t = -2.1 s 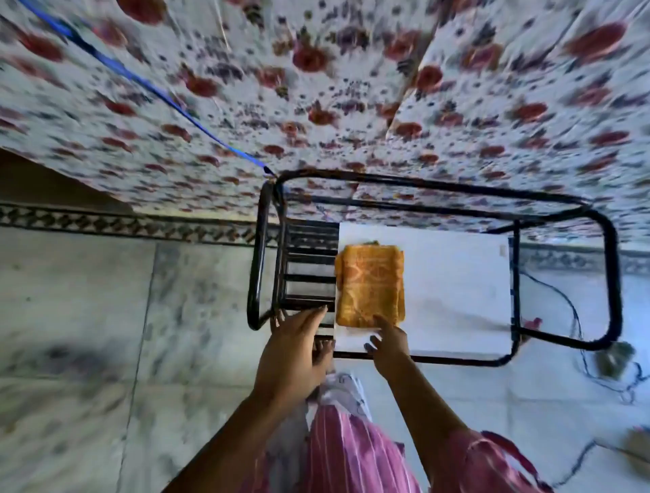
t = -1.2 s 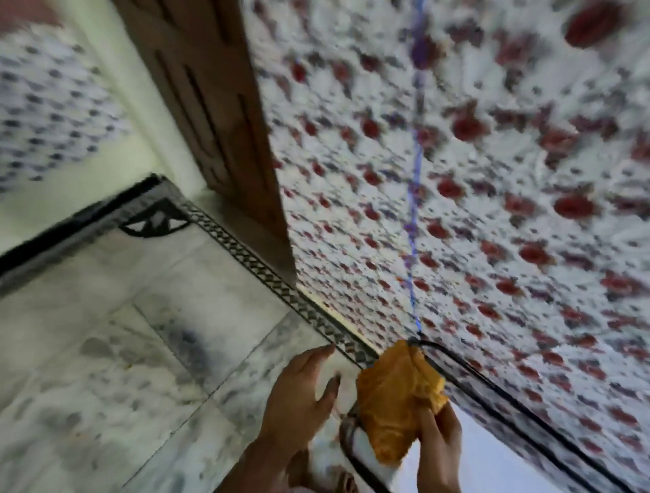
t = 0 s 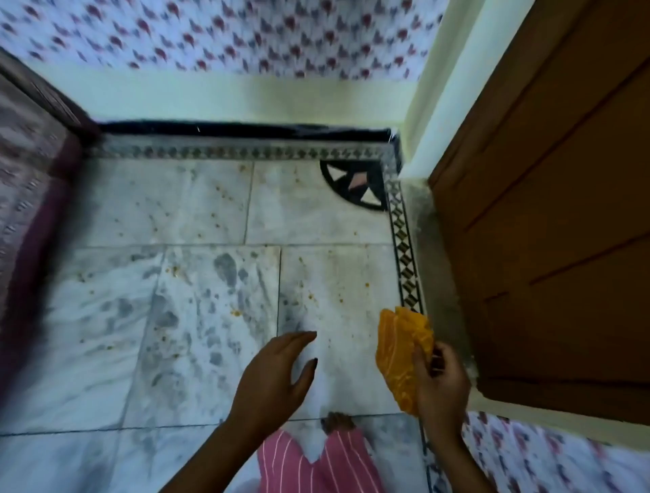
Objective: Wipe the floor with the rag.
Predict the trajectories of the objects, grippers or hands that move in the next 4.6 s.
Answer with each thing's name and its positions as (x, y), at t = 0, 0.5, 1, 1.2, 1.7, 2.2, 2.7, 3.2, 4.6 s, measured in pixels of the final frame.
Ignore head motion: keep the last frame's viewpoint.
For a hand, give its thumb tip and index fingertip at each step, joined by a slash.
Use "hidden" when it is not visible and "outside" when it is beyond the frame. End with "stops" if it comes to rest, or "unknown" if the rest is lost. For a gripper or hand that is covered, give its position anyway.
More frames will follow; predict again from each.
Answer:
orange cloth rag: (404, 356) (351, 349) (365, 398) (373, 363) (383, 345) (388, 327) (387, 321) (391, 309) (357, 320)
left hand: (316, 359)/(316, 333) (322, 342)/(323, 332) (321, 359)/(322, 349) (323, 365)/(325, 355) (329, 362)/(329, 351) (335, 355)/(333, 344) (337, 347)/(334, 336) (339, 334)/(336, 325) (311, 331)/(314, 317)
right hand: (408, 343)/(416, 342) (334, 379)/(337, 349) (325, 440)/(332, 433) (332, 419)/(336, 422) (347, 377)/(352, 369) (373, 335)/(378, 317) (374, 325)/(381, 312) (380, 312)/(387, 301) (350, 326)/(353, 315)

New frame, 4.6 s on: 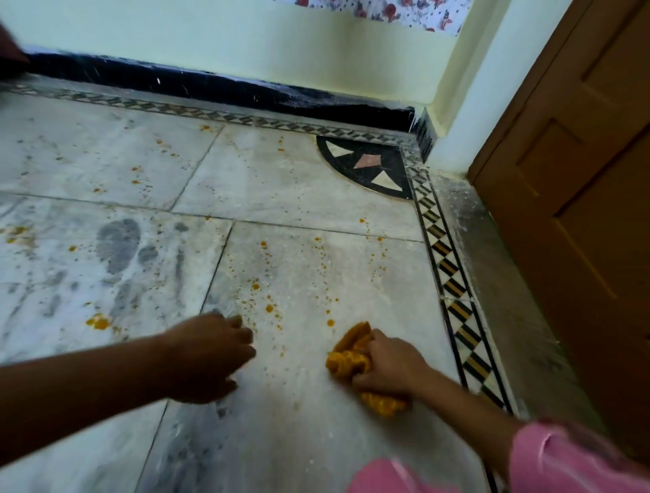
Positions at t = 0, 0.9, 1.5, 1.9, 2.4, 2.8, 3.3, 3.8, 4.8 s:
orange cloth rag: (363, 368) (354, 447) (333, 401) (298, 491) (296, 470) outside (254, 434) (288, 385) (364, 327)
left hand: (252, 375)/(267, 342) (202, 414)/(205, 395) (185, 439)/(192, 409) (160, 459)/(170, 430) (141, 474)/(155, 444) (129, 484)/(146, 450) (164, 421)/(172, 395) (209, 376)/(218, 358) (283, 326)/(281, 312)
right hand: (349, 377)/(356, 355) (333, 451)/(349, 411) (303, 405)/(330, 371) outside/(288, 457) outside/(286, 435) outside (239, 468)/(247, 409) (274, 411)/(281, 356) (353, 338)/(358, 303)

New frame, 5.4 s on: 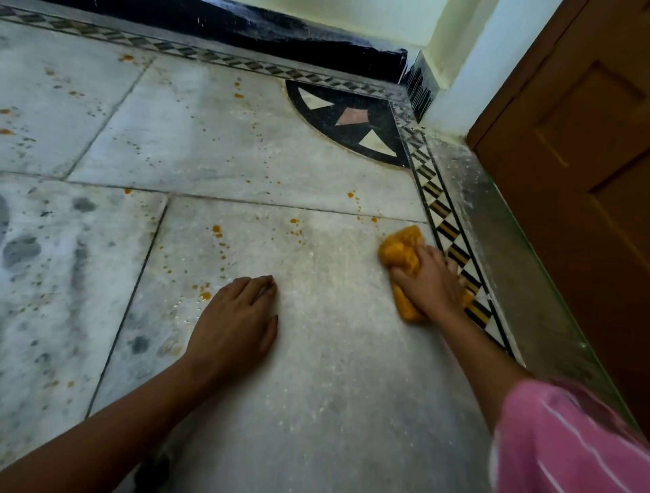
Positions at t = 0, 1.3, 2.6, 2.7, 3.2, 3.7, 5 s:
orange cloth rag: (412, 272) (285, 271) (264, 210) (211, 206) (222, 230) (264, 268) (16, 465)
left hand: (271, 316)/(261, 295) (250, 346)/(240, 323) (169, 419)/(110, 360) (169, 418)/(109, 360) (167, 416)/(103, 360) (126, 483)/(80, 416) outside
right hand: (387, 265)/(414, 237) (289, 306)/(281, 267) (247, 229)/(264, 206) (192, 229)/(207, 201) (202, 254)/(217, 222) (239, 298)/(257, 262) outside/(11, 449)

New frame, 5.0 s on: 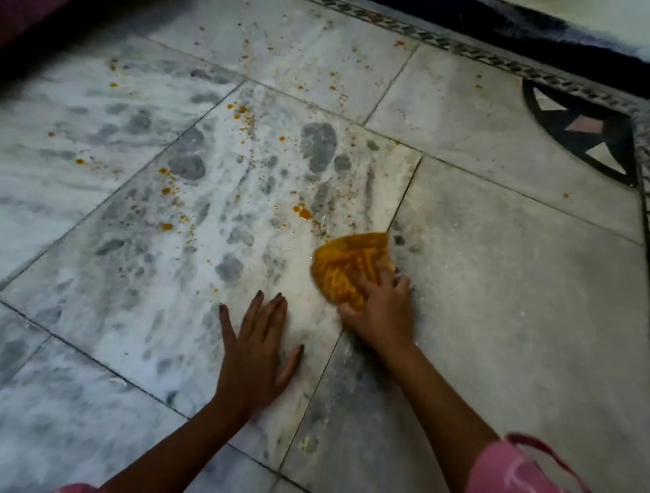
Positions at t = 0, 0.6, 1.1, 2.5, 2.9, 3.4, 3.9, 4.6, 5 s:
orange cloth rag: (351, 268) (286, 353) (261, 320) (265, 288) (227, 353) (286, 313) (324, 280) (345, 217) (264, 251)
left hand: (301, 340)/(280, 306) (222, 353)/(219, 330) (196, 353)/(202, 329) (119, 384)/(117, 359) (125, 384)/(123, 358) (210, 317)/(205, 296) (241, 274)/(235, 260) (231, 267)/(219, 255) (225, 278)/(213, 265)
right hand: (338, 295)/(348, 260) (292, 404)/(286, 354) (252, 364)/(256, 318) (272, 315)/(261, 286) (247, 387)/(222, 354) (296, 353)/(281, 310) (327, 316)/(319, 276) (341, 241)/(345, 206) (272, 285)/(262, 250)

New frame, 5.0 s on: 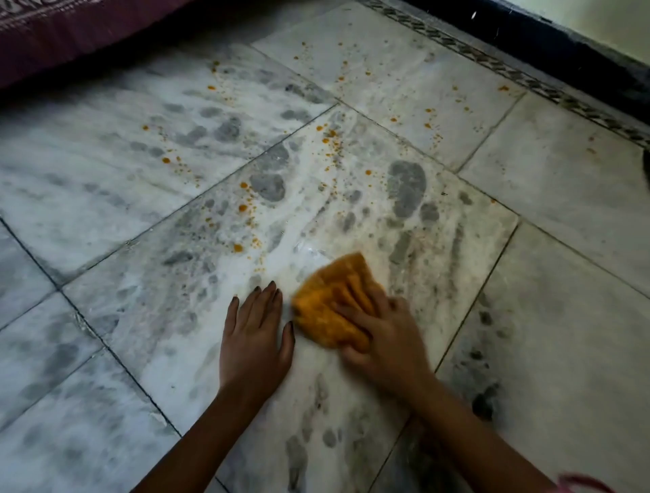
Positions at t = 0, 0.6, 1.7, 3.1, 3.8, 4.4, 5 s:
orange cloth rag: (336, 303) (341, 301) (396, 312) (429, 241) (501, 244) (480, 199) (423, 162)
left hand: (288, 324)/(275, 301) (282, 342)/(271, 319) (334, 330)/(326, 314) (397, 285)/(389, 265) (404, 258)/(385, 248) (373, 242)/(359, 240) (357, 239)/(344, 243)
right hand: (339, 345)/(332, 299) (345, 347)/(336, 302) (398, 358)/(388, 314) (427, 270)/(429, 238) (491, 264)/(495, 237) (465, 211)/(478, 190) (404, 170)/(418, 150)

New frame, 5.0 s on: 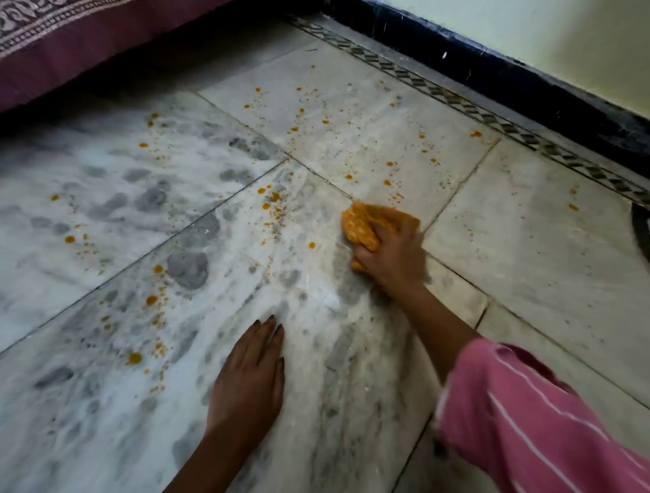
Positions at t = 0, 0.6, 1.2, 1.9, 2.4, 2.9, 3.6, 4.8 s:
orange cloth rag: (376, 233) (356, 208) (354, 225) (367, 312) (406, 268) (295, 318) (200, 312) (77, 385)
left hand: (280, 347)/(277, 337) (277, 350)/(274, 345) (274, 360)/(271, 357) (344, 409)/(338, 397) (313, 421)/(314, 400) (40, 384)/(81, 350) (8, 411)/(28, 382) outside/(2, 366)
right hand: (353, 243)/(371, 216) (330, 218)/(348, 194) (328, 242)/(346, 214) (361, 349)/(366, 301) (384, 293)/(402, 257) (282, 319)/(288, 271) (166, 326)/(210, 298) (45, 425)/(61, 361)

